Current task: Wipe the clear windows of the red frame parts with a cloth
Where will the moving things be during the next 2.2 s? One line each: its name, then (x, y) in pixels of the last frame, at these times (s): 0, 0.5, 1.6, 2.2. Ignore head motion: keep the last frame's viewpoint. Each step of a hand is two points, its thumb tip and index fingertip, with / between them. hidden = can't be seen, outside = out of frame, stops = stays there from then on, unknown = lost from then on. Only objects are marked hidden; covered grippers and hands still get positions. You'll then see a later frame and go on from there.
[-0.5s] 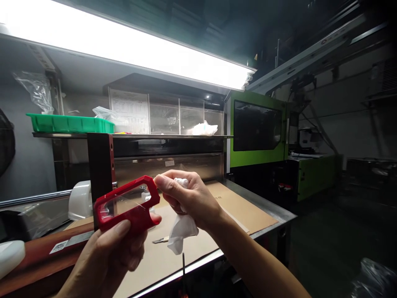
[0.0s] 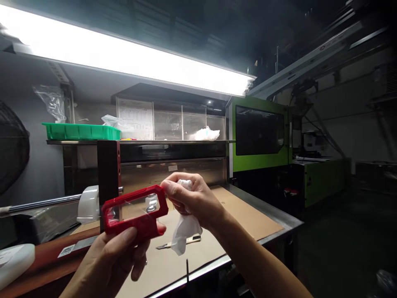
red frame with clear window: (135, 215) (144, 158) (143, 95) (141, 113)
white cloth: (185, 225) (172, 212) (184, 156) (179, 163)
left hand: (143, 221)/(152, 218) (152, 174)/(154, 179) (148, 102)/(155, 126) (141, 107)/(153, 139)
right hand: (161, 183)/(165, 197) (158, 168)/(173, 174) (175, 96)/(190, 119) (173, 150)/(149, 129)

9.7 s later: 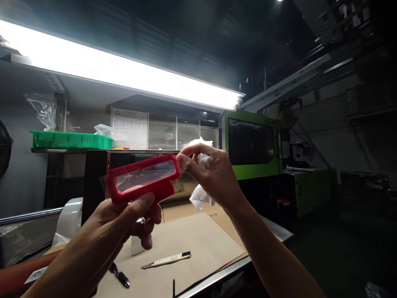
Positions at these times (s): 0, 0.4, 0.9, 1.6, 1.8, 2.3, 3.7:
red frame with clear window: (143, 179) (140, 165) (128, 159) (130, 141) (133, 139) (133, 134) (140, 119)
white cloth: (201, 190) (185, 189) (170, 199) (183, 186) (181, 188) (172, 192) (176, 183)
left hand: (155, 199)/(159, 203) (152, 178)/(163, 190) (143, 172)/(156, 176) (140, 161)/(155, 172) (140, 157)/(153, 175) (141, 151)/(156, 169) (135, 135)/(160, 131)
right hand: (176, 159)/(178, 161) (164, 173)/(157, 180) (147, 188)/(137, 187) (174, 112)/(166, 134) (177, 114)/(167, 129) (164, 121)/(168, 140) (150, 145)/(171, 150)

